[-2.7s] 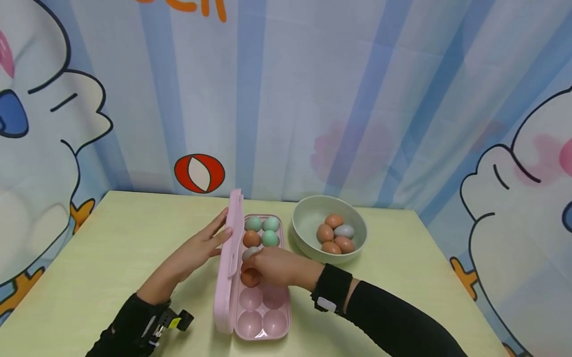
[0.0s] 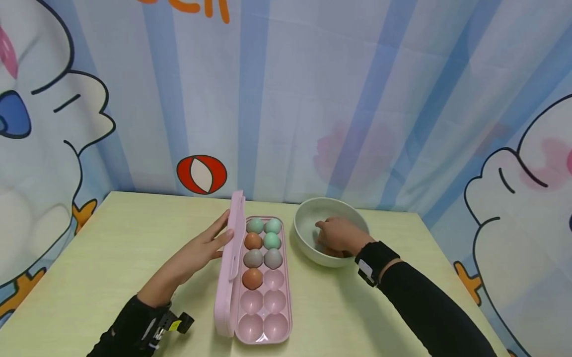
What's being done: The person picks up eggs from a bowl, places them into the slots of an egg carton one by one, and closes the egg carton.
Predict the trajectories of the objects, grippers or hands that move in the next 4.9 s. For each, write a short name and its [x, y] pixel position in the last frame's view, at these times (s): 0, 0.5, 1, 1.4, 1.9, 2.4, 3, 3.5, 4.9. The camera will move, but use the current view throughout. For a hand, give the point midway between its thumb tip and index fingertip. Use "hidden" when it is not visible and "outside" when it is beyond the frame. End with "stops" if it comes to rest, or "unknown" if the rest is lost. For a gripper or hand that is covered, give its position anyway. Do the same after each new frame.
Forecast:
brown egg: [324, 238] [322, 237] [319, 233] [317, 229] [307, 228] [292, 245] [285, 261] [280, 270] [273, 279]
right hand: [314, 227] [313, 228] [311, 226] [311, 225] [301, 227] [289, 240] [281, 258] [278, 266] [275, 267]

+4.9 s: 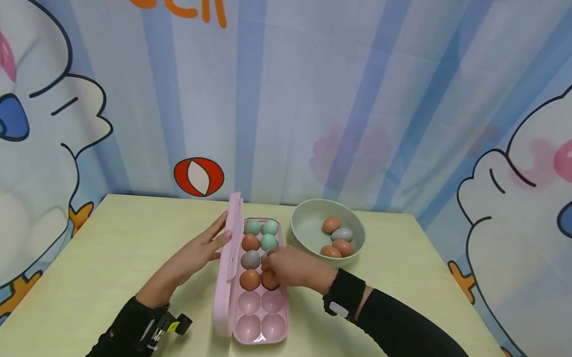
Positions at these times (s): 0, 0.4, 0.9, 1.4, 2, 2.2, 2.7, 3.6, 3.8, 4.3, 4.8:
brown egg: [332, 226] [332, 226] [332, 226] [332, 226] [332, 226] [332, 226] [330, 226] [329, 225] [327, 226] [317, 229] [313, 227]
right hand: [271, 267] [270, 268] [270, 267] [268, 266] [277, 256] [284, 247] [300, 226] [319, 215] [322, 221] [313, 224] [307, 222]

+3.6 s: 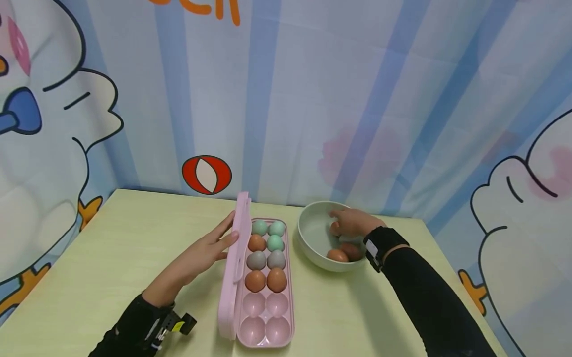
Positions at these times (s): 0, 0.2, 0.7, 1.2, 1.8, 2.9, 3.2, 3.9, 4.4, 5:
brown egg: [336, 228] [335, 228] [324, 232] [321, 230] [312, 234] [272, 276] [262, 287] [253, 303] stops
right hand: [326, 217] [329, 224] [320, 226] [314, 224] [308, 231] [273, 271] [264, 282] [255, 296] [254, 295] [253, 290]

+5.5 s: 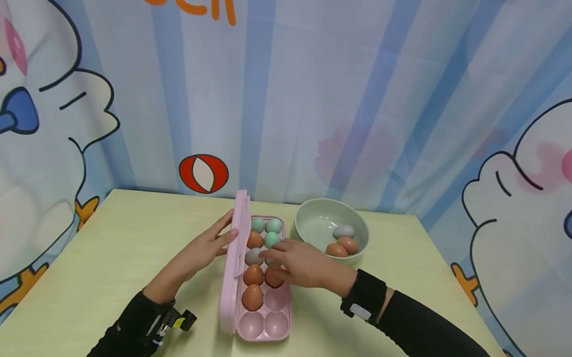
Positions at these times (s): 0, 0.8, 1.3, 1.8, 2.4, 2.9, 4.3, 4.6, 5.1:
gray egg: [343, 231] [343, 231] [343, 231] [336, 226] [327, 229] [320, 226] [286, 271] [280, 285] [276, 298]
right hand: [268, 260] [306, 223] [322, 221] [330, 223] [325, 227] [314, 223] [283, 266] [279, 279] [275, 291]

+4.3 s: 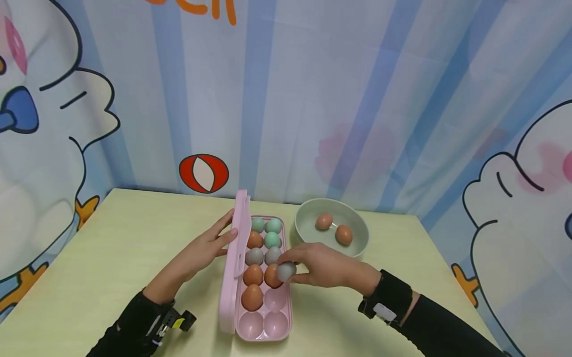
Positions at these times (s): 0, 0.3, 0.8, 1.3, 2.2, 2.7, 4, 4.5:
gray egg: [286, 271] [280, 286] [275, 299] stops
right hand: [283, 266] [279, 279] [275, 291] [274, 293] [274, 290] [274, 291] [308, 222] [312, 215]

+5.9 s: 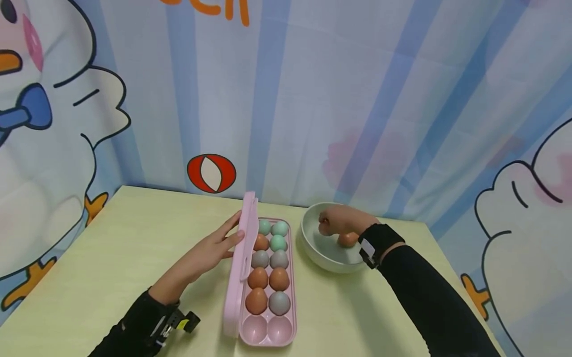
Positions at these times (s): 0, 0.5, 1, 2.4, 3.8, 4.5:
light brown egg: [325, 228] [319, 227] [305, 237] [259, 317] [255, 333] [255, 333]
right hand: [322, 222] [313, 225] [301, 235] [263, 303] [259, 319] [257, 322]

